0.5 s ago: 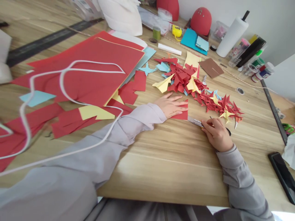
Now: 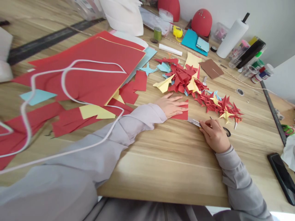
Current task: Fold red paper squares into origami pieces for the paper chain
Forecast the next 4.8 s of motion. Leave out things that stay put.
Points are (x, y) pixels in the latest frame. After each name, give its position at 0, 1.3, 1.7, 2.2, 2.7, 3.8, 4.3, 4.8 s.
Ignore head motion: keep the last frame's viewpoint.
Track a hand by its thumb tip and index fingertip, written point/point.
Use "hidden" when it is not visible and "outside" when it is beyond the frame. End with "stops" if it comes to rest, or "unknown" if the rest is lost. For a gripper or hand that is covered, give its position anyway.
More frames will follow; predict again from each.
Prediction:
silver craft knife: (196, 123) (190, 123) (188, 123) (186, 123) (188, 123) (178, 122) (185, 124) (232, 124)
right hand: (202, 129)/(199, 122) (197, 130)/(193, 122) (195, 129)/(191, 122) (194, 129)/(190, 122) (195, 128)/(191, 121) (183, 128)/(180, 121) (194, 131)/(190, 122) (233, 133)/(236, 126)

